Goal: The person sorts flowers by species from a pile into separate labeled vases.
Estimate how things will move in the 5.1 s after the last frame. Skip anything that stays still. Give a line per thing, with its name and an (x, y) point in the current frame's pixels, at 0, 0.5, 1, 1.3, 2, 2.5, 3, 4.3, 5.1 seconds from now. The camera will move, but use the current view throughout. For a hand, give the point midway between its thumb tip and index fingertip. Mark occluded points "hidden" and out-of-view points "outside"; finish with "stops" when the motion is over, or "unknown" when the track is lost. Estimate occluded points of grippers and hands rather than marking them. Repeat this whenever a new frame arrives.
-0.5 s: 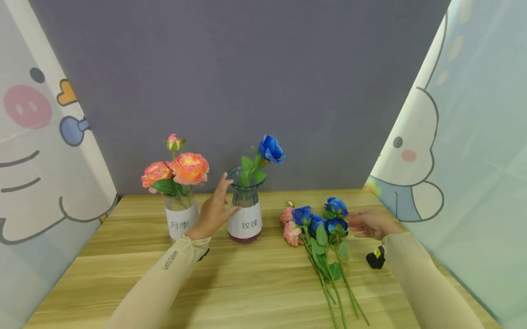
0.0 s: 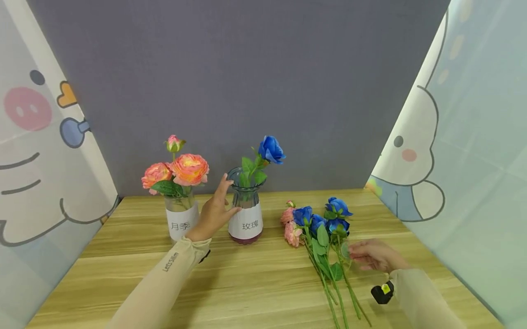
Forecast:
dark blue rose: (340, 245) (340, 245) (340, 245) (341, 247) (342, 243) (368, 221) (375, 229) (368, 161) (316, 122)
right hand: (351, 257) (351, 281) (351, 288) (348, 290) (344, 275) (348, 242) (349, 223) (332, 149) (272, 136)

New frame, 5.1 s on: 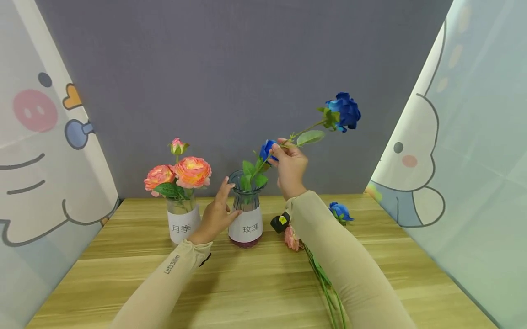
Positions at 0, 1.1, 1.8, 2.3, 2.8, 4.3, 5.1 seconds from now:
dark blue rose: (317, 127) (265, 139) (238, 145) (238, 185) (255, 183) stops
right hand: (274, 140) (245, 170) (241, 177) (251, 175) (282, 182) (351, 225) (348, 247)

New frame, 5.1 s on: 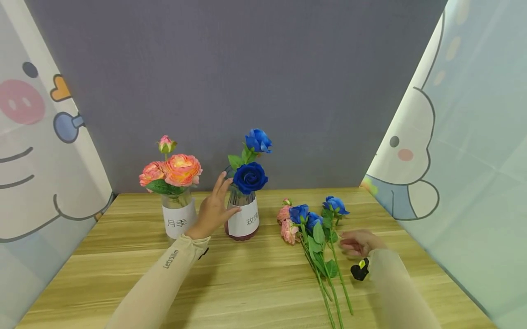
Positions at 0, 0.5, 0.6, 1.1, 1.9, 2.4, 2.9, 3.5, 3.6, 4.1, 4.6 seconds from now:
blue rose: (331, 225) (331, 225) (331, 225) (331, 227) (332, 228) (331, 227) (335, 227) (347, 212) (352, 203) (390, 194) (403, 166)
right hand: (343, 241) (336, 249) (335, 250) (334, 255) (332, 255) (331, 258) (336, 253) (344, 232) (346, 226) (361, 208) (367, 173)

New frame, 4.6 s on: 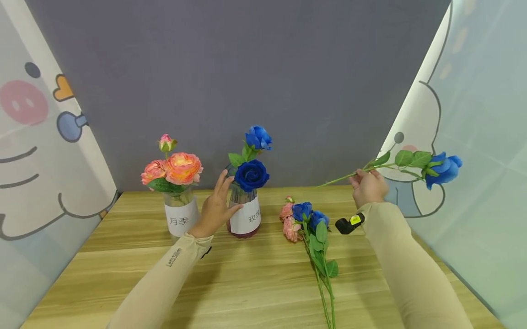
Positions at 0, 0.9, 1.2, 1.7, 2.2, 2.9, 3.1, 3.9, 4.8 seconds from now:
blue rose: (403, 164) (404, 139) (375, 134) (345, 118) (314, 114) (290, 125) (283, 123) (295, 132) (280, 150)
right hand: (370, 170) (363, 143) (337, 138) (304, 133) (281, 137) (263, 154) (258, 155) (272, 145) (265, 171)

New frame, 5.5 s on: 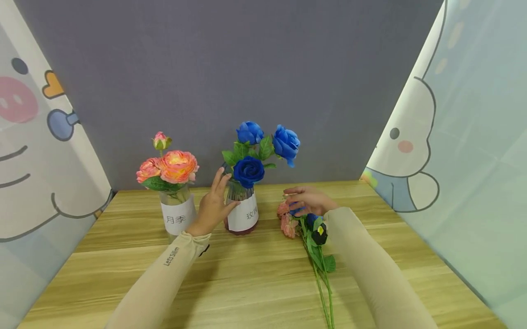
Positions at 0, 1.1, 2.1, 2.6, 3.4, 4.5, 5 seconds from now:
blue rose: (315, 235) (315, 235) (315, 235) (319, 232) (335, 217) (359, 178) (373, 144)
right hand: (286, 196) (338, 242) (328, 281) (322, 274) (329, 240) (340, 187) (342, 149)

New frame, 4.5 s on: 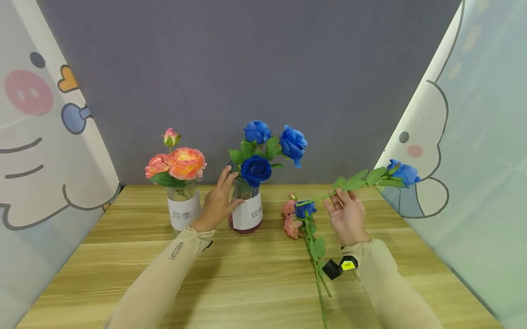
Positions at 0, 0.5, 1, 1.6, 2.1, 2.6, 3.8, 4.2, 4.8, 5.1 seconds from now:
blue rose: (369, 181) (385, 146) (381, 116) (344, 99) (310, 91) (288, 93) (249, 116) (252, 126) (250, 141) (252, 142)
right hand: (346, 190) (350, 151) (336, 127) (302, 113) (277, 110) (263, 114) (241, 136) (243, 151) (264, 140) (279, 131)

